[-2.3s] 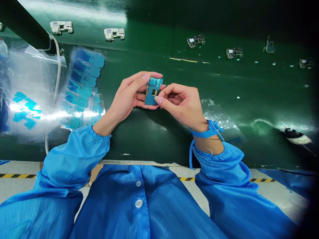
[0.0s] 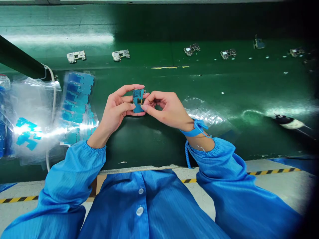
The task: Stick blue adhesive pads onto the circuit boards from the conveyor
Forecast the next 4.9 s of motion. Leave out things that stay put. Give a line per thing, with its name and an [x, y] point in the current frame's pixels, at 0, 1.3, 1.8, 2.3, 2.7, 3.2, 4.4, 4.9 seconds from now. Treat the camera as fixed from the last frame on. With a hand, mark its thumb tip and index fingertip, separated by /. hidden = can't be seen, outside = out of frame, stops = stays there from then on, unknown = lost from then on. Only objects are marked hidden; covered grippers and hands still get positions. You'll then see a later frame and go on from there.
small circuit board: [138, 101] [137, 93] [133, 100] [185, 54] [198, 43] stops
blue adhesive pad: [138, 102] [137, 94] [133, 100] [185, 54] [198, 43] stops
small circuit board: [76, 56] [76, 56] [76, 56] [76, 56] [53, 51] hidden [123, 104] [130, 95]
clear strip of blue pads: [76, 108] [76, 108] [76, 108] [76, 108] [76, 108] [84, 116] [133, 132] [133, 132]
left hand: [138, 107]/[142, 87] [144, 104]/[136, 79] [141, 91]/[141, 91] [146, 100]/[148, 103] [106, 81]/[110, 79] outside [136, 85]/[145, 84] [152, 105]/[145, 86]
right hand: [141, 109]/[146, 110] [146, 93]/[146, 95] [138, 102]/[141, 106] unknown

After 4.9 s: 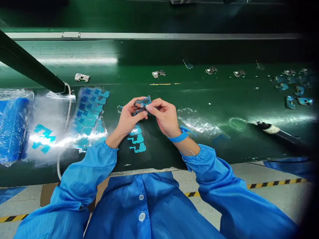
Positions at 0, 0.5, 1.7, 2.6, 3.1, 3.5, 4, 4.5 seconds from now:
small circuit board: [140, 105] [138, 106] [129, 100] [143, 100] [146, 103] [150, 102] [150, 107] [149, 110]
blue adhesive pad: [144, 104] [146, 103] [149, 102] [149, 102] [151, 107] [152, 106] [147, 107] [145, 112]
left hand: [153, 113]/[147, 99] [152, 109]/[142, 100] [141, 101]/[131, 92] [146, 107]/[136, 93] [147, 107]/[134, 92] [149, 108]/[137, 92] [141, 99]/[143, 96] [143, 101]/[147, 100]
right hand: [146, 108]/[149, 108] [153, 106]/[155, 108] [150, 105]/[154, 107] [150, 111]/[151, 108] [154, 116]/[150, 112] [154, 112]/[151, 113] [150, 112]/[149, 114] [147, 115]/[150, 118]

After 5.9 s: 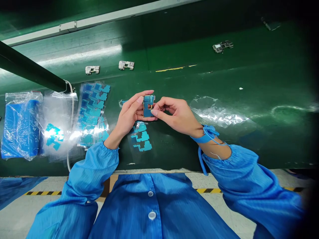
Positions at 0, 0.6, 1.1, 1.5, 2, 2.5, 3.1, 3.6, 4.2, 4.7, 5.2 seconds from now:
left hand: [144, 96]/[153, 92] [144, 96]/[153, 92] [141, 94]/[154, 92] [141, 95]/[153, 92] [147, 105]/[154, 92] [148, 115]/[154, 92] [145, 117]/[153, 92] stops

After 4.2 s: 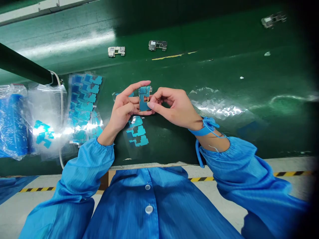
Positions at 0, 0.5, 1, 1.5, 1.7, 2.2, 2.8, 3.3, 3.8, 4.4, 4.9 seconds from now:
left hand: [139, 109]/[148, 83] [139, 110]/[149, 82] [140, 109]/[149, 82] [140, 112]/[150, 83] [143, 111]/[149, 84] [144, 104]/[147, 80] [137, 91]/[148, 80] [137, 90]/[147, 80] [136, 88]/[147, 81] [139, 88]/[147, 82] [139, 89]/[148, 82]

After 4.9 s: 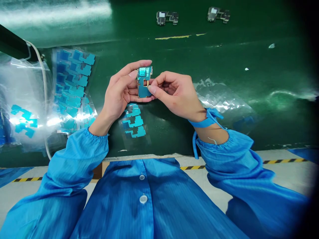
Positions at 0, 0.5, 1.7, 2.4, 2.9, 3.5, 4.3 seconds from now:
small circuit board: [145, 82] [145, 82] [150, 75] [153, 59] [131, 68] hidden hidden
blue adhesive pad: [144, 83] [144, 83] [149, 75] [152, 57] [131, 71] hidden hidden
small circuit board: [167, 18] [167, 18] [167, 18] [167, 18] [167, 18] [204, 7] [120, 43]
left hand: [141, 69]/[150, 63] [141, 68]/[149, 64] [150, 89]/[148, 60] [153, 81]/[144, 56] [137, 61]/[134, 53] [126, 65]/[131, 64] [135, 59]/[132, 69]
right hand: [144, 89]/[152, 92] [145, 89]/[152, 92] [146, 90]/[153, 93] [148, 85]/[151, 93] [143, 72]/[152, 84] [196, 15]/[204, 7] [135, 50]/[144, 61]

